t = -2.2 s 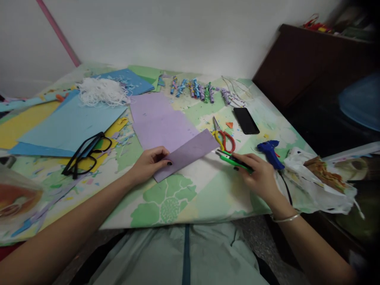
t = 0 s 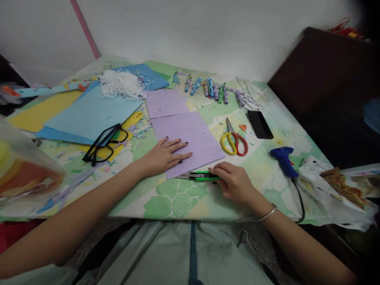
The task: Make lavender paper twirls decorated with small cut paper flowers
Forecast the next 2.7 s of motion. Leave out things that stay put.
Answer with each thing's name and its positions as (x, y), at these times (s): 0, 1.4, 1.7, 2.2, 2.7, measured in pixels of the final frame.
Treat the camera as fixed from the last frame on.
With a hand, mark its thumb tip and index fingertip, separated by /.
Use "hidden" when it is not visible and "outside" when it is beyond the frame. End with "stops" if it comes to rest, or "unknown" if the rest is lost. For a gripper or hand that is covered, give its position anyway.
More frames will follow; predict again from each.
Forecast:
lavender paper strip: (194, 160) (191, 146) stops
lavender paper sheet: (183, 136) (185, 118) stops
green utility knife: (204, 176) (259, 180) stops
left hand: (180, 161)/(191, 155) (180, 156)/(183, 140) (180, 155)/(183, 140) (179, 155)/(181, 139) (183, 152)/(180, 134)
right hand: (220, 179)/(209, 172) (349, 212)/(372, 204) (333, 202)/(367, 196) (329, 200)/(346, 194) unknown

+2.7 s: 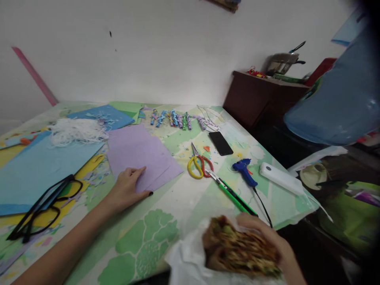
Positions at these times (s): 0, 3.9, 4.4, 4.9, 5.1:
left hand: (150, 188)/(146, 169) (149, 189)/(146, 178) (148, 190)/(146, 185) (145, 192)/(142, 181) (143, 193)/(144, 185)

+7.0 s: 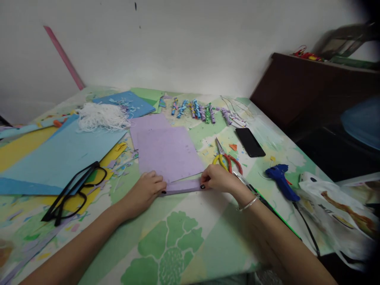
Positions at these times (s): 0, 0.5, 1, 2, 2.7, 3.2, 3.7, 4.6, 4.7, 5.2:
left hand: (164, 187)/(161, 196) (162, 194)/(165, 202) (165, 192)/(165, 200) (177, 188)/(175, 185) (174, 185)/(174, 191) (178, 189)/(180, 189) (176, 193)/(181, 192) (154, 193)/(162, 192) (154, 194)/(162, 194) (163, 194)/(166, 191)
right hand: (206, 187)/(201, 188) (198, 192)/(191, 195) (192, 191)/(188, 192) (189, 187)/(188, 183) (189, 186)/(191, 187) (189, 183)/(190, 189) (191, 192)/(185, 191) (200, 185)/(198, 185) (202, 184)/(199, 184) (204, 183)/(202, 181)

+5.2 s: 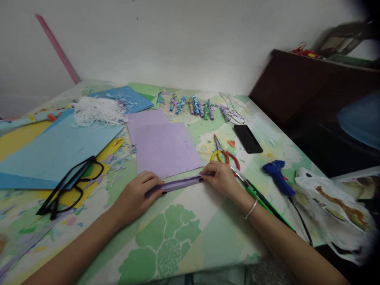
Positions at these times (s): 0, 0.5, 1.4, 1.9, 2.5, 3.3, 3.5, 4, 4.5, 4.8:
lavender paper strip: (180, 184) (184, 184) (186, 183) (182, 184) (177, 185) (176, 179) (173, 162) (175, 150) (184, 145) (191, 147)
left hand: (162, 188)/(164, 185) (168, 185)/(170, 187) (177, 181)/(181, 185) (166, 190)/(177, 186) (156, 196)/(168, 189) (157, 179)/(164, 181) (158, 146)/(161, 142) (174, 96)/(174, 106) (195, 100)/(189, 121) (218, 126)/(201, 134)
right hand: (202, 177)/(200, 176) (204, 177)/(200, 179) (199, 179)/(193, 180) (197, 183)/(194, 184) (197, 186)/(192, 186) (194, 181)/(191, 182) (187, 174)/(184, 175) (179, 171)/(177, 174) (185, 167)/(183, 169) (186, 168)/(186, 171)

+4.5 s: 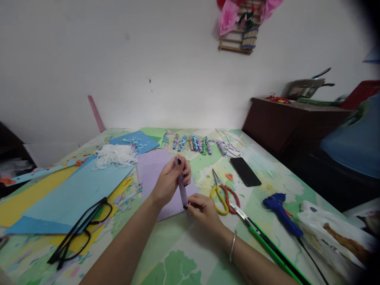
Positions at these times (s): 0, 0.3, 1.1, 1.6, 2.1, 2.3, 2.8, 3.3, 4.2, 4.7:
lavender paper strip: (182, 186) (187, 189) (192, 185) (184, 194) (174, 203) (171, 199) (175, 192) stops
lavender paper twirl: (222, 148) (222, 148) (222, 148) (222, 148) (222, 148) (222, 148) (221, 146) (226, 138) (227, 143) (227, 146)
left hand: (185, 158)/(184, 169) (201, 176)/(193, 179) (201, 179)/(195, 177) (190, 191)/(179, 175) (178, 184)/(170, 176) stops
right hand: (184, 206)/(182, 208) (185, 207)/(185, 210) (191, 198)/(199, 201) (187, 202)/(191, 200) (180, 219)/(182, 205) (179, 212)/(178, 203) (219, 150)/(222, 148) (226, 144)/(229, 144) (225, 147)/(229, 145) (209, 148)/(213, 146)

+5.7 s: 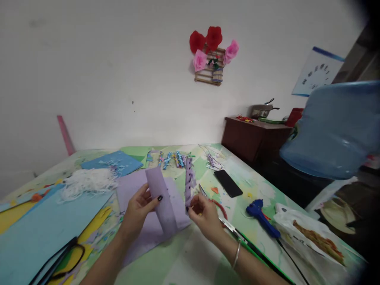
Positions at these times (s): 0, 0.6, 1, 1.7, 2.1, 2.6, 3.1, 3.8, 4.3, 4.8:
lavender paper strip: (162, 201) (164, 210) (165, 211) (164, 211) (164, 213) (165, 216) (165, 211) (164, 194) (145, 196) (144, 198)
lavender paper twirl: (189, 184) (176, 209) (174, 213) (175, 214) (175, 215) (174, 215) (177, 216) (176, 195) (207, 156) hidden
left hand: (163, 196)/(159, 184) (167, 210)/(165, 199) (170, 216)/(169, 206) (169, 217)/(169, 209) (169, 219)/(169, 207) (173, 208)/(166, 184) (177, 197)/(173, 178) (169, 166)/(166, 163) (146, 168)/(143, 166) (143, 170)/(144, 169)
right hand: (190, 211)/(191, 208) (178, 236)/(178, 234) (178, 237)/(179, 240) (176, 236)/(175, 238) (176, 236)/(176, 240) (175, 238)/(176, 242) (176, 239)/(176, 243) (176, 227)/(181, 228) (201, 165)/(201, 166) unknown

